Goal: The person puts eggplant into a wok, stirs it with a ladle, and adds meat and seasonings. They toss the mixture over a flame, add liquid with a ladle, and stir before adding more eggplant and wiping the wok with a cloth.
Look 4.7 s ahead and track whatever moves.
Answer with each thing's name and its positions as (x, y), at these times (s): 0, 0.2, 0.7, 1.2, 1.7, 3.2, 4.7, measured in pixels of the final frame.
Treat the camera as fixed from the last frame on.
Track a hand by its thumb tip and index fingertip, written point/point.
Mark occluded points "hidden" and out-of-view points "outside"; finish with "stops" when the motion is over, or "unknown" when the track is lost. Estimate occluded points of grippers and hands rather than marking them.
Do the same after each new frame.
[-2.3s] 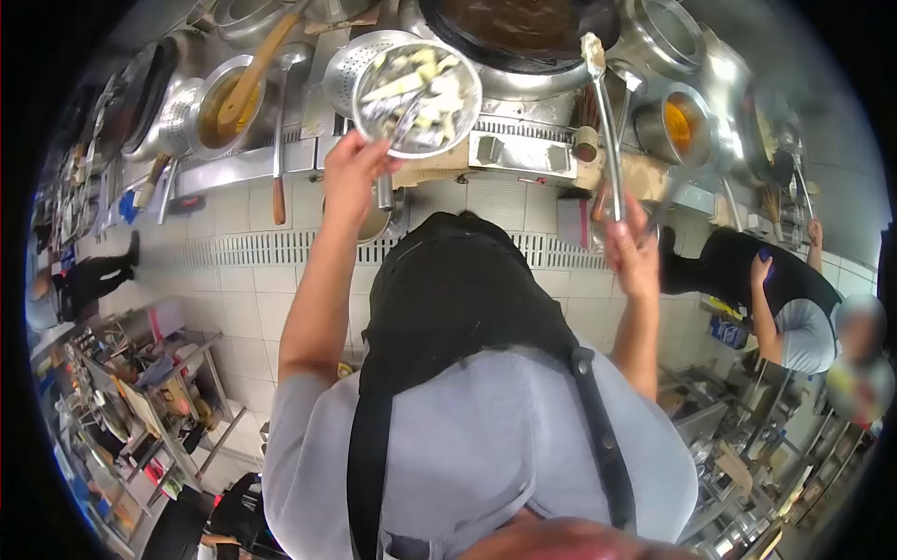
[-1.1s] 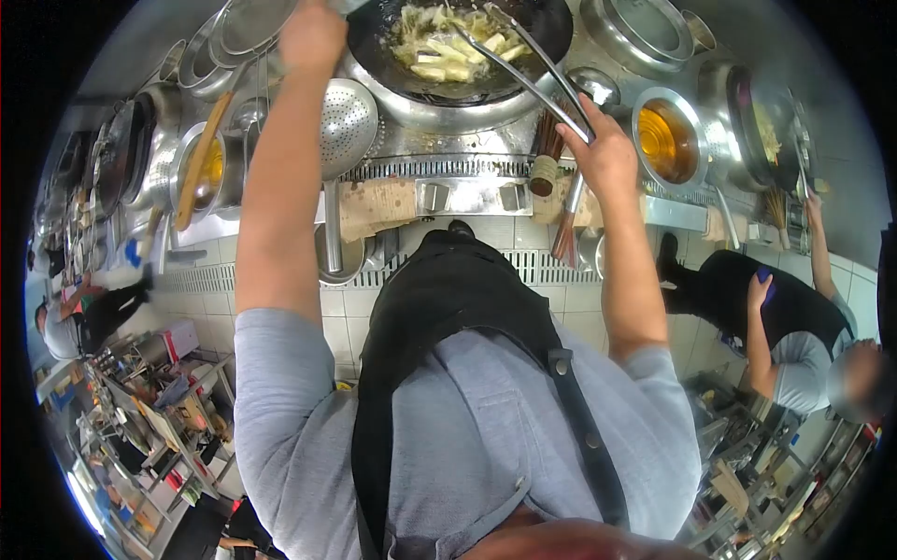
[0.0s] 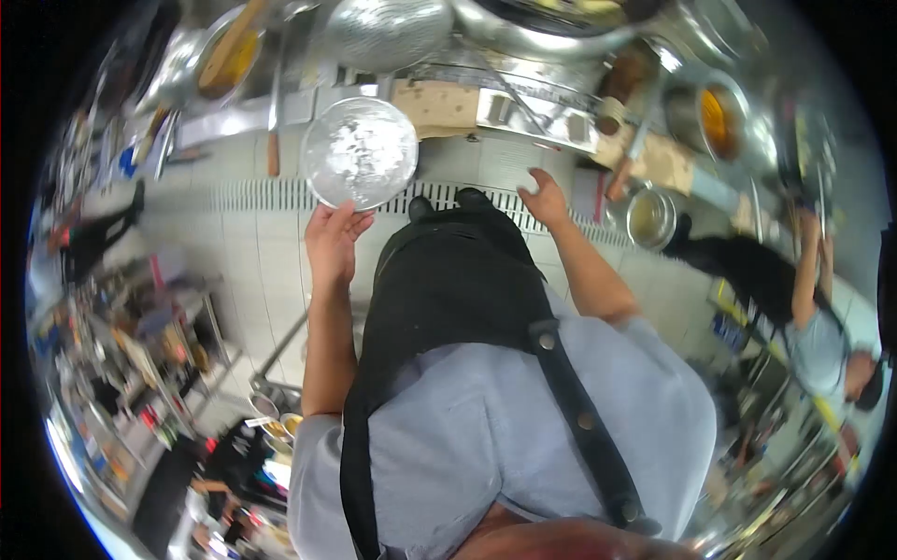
steel mesh bowl: (359, 154) (372, 155) (349, 302) (465, 481) (509, 534) hidden hidden
steel ladle with wooden grip: (276, 84) (276, 84) (276, 84) (276, 84) (276, 84) (276, 84) (193, 80)
left hand: (346, 202)/(349, 199) (363, 202)/(365, 206) (367, 340)/(369, 340) (489, 476)/(486, 474) (521, 529)/(520, 526) (326, 418)/(338, 419) (199, 181)/(194, 170)
right hand: (521, 189)/(535, 162) (530, 180)/(539, 149) (537, 203)/(528, 193) (419, 205)/(410, 197) (436, 393)/(429, 387) (359, 280)/(361, 271) (194, 157)/(199, 158)

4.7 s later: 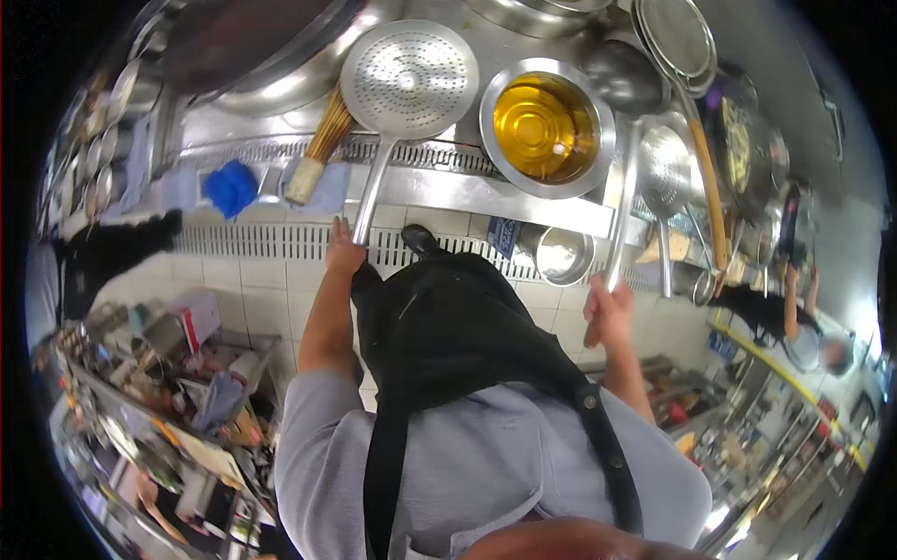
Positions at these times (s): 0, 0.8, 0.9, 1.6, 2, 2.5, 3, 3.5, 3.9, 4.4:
steel ladle with wooden grip: (626, 189) (523, 187) (429, 115) (267, 13) (283, 19) (437, 76) (473, 112) (469, 132) stops
grey-blue cloth: (178, 189) (178, 189) (178, 189) (223, 208) (253, 221) (179, 190) stops
large dark wok: (252, 35) (252, 35) (252, 35) (250, 11) (259, 18) stops
left hand: (362, 242)/(345, 224) (296, 258)/(298, 247) (239, 221)/(238, 206) (200, 125)/(190, 107) (249, 267)/(247, 258) (249, 350)/(252, 342) (307, 235)/(311, 233) (318, 184)/(333, 179) (313, 188)/(327, 183) (319, 262)/(321, 259)
right hand: (595, 278)/(595, 280) (470, 286)/(466, 268) (389, 238)/(388, 213) (281, 62)/(284, 34) (271, 79)/(284, 47) (385, 163)/(425, 131) (437, 183)/(462, 159) (538, 195)/(531, 190) (591, 209)/(587, 208) (494, 335)/(492, 338)

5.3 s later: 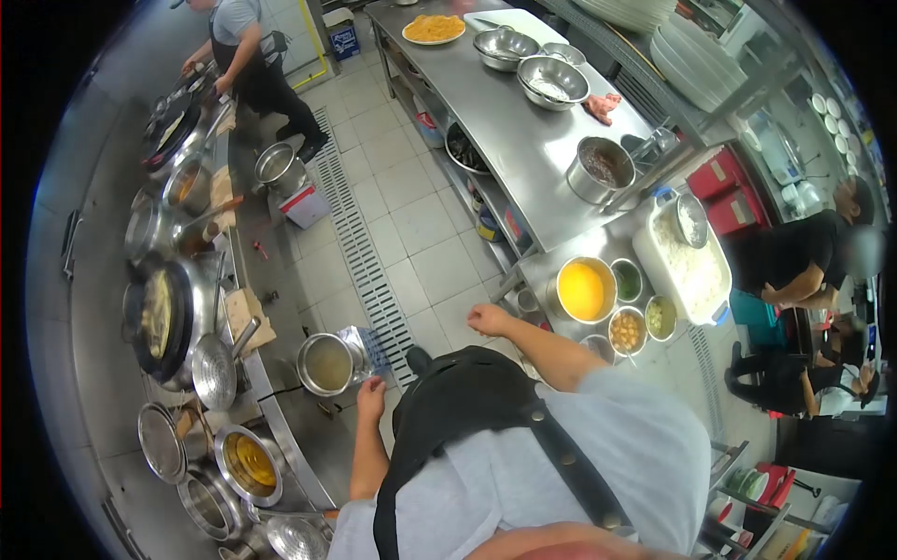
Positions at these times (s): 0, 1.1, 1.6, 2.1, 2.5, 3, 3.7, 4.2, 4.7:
small steel bowl: hidden hidden hidden (568, 95) (560, 111) (504, 137) (308, 416) (365, 505) (328, 548)
left hand: (382, 384)/(378, 379) (364, 279)/(363, 277) (348, 291)/(345, 294) (352, 267)/(350, 272) (360, 287)/(358, 294) (401, 191)/(400, 193) (331, 436)/(333, 434) (390, 519)/(397, 519) (359, 554)/(363, 556)
right hand: (471, 324)/(472, 323) (460, 235)/(464, 237) (488, 109)/(486, 110) (548, 112)/(548, 119) (562, 126)/(545, 134) (513, 157)/(506, 165) (355, 362)/(365, 361) (344, 372)/(350, 368) (374, 316)/(376, 314)

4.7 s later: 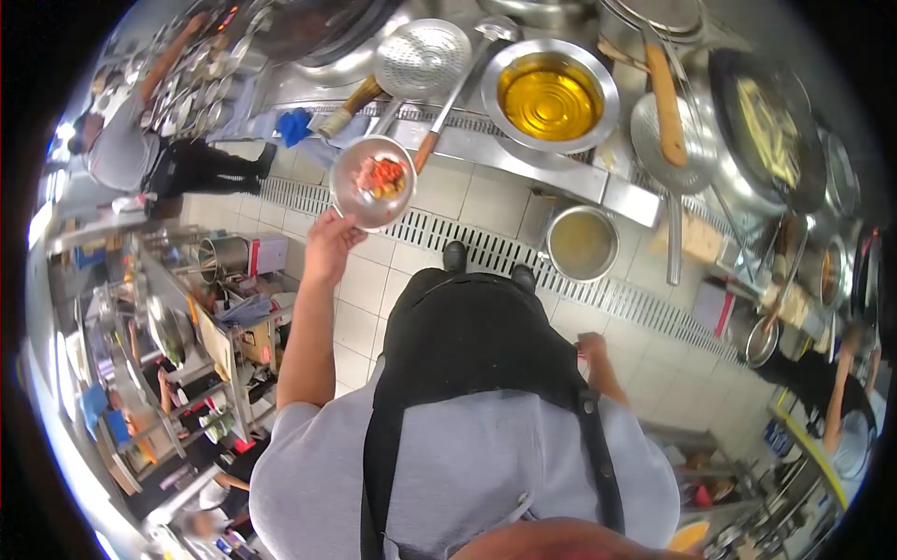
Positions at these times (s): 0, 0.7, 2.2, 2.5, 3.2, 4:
small steel bowl: (373, 182) (277, 15) (577, 416) (581, 512) hidden hidden
left hand: (349, 213)/(345, 217) (278, 33)/(275, 33) (565, 383)/(566, 379) (581, 497)/(582, 494) (456, 254)/(457, 247) (397, 183)/(398, 179)
right hand: (576, 338)/(575, 339) (490, 293)/(489, 294) (502, 382)/(498, 380) (466, 427)/(463, 421) (485, 410)/(482, 408) (411, 147)/(439, 137)

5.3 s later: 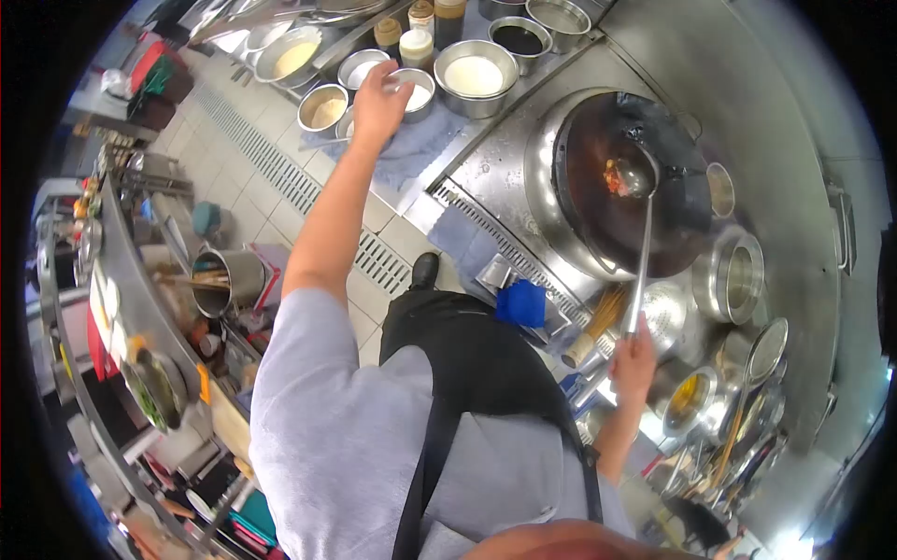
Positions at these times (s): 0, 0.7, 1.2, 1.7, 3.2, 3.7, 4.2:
steel ladle with wooden grip: (645, 252) (670, 250) (683, 317) (674, 344) (650, 245) (672, 259) (684, 331)
squeeze bottle with white cap: (416, 49) outside (580, 157) (585, 144) (417, 15) (418, 42) (418, 42)
left hand: (413, 86)/(397, 68) outside (564, 177)/(581, 137) (581, 157)/(580, 137) (436, 29)/(406, 6) (428, 61)/(405, 37) (573, 298)/(580, 279)
right hand: (622, 342)/(641, 314) (611, 323)/(638, 306) (618, 349)/(642, 326) (614, 364)/(632, 337) (594, 308)/(623, 297) (617, 310)/(637, 296) (630, 340)/(647, 321)

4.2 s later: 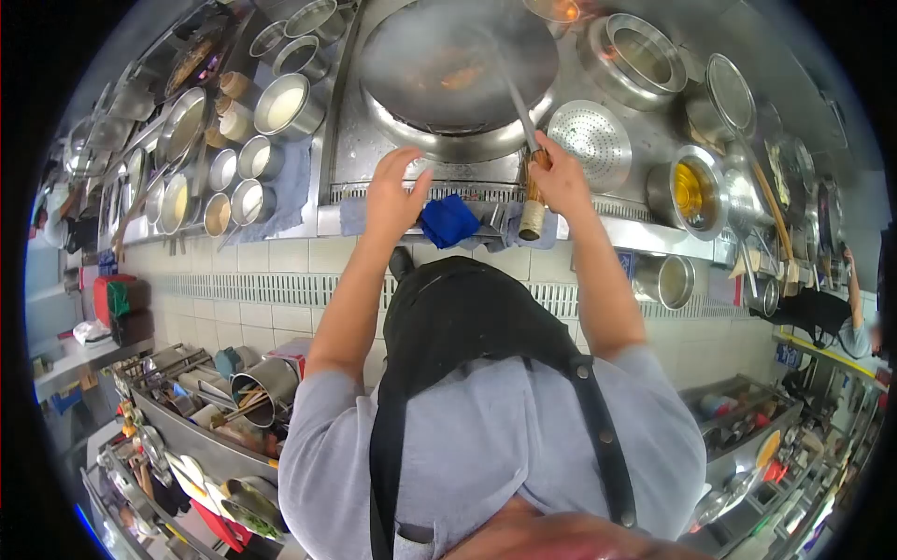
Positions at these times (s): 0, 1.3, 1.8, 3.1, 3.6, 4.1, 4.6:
steel ladle with wooden grip: (514, 98) (498, 164) (526, 134) (492, 148) (483, 137) (529, 119) (666, 351)
left hand: (427, 173)/(417, 155) (372, 245)/(364, 223) (457, 143)/(453, 128) (381, 265)/(376, 250) (380, 269)/(378, 255) (402, 279)/(402, 266) (570, 299)/(573, 290)
right hand: (533, 164)/(538, 137) (512, 275)/(524, 243) (529, 187)/(533, 172) (532, 227)/(540, 196) (495, 198)/(508, 166) (527, 210)/(527, 200) (625, 385)/(621, 390)

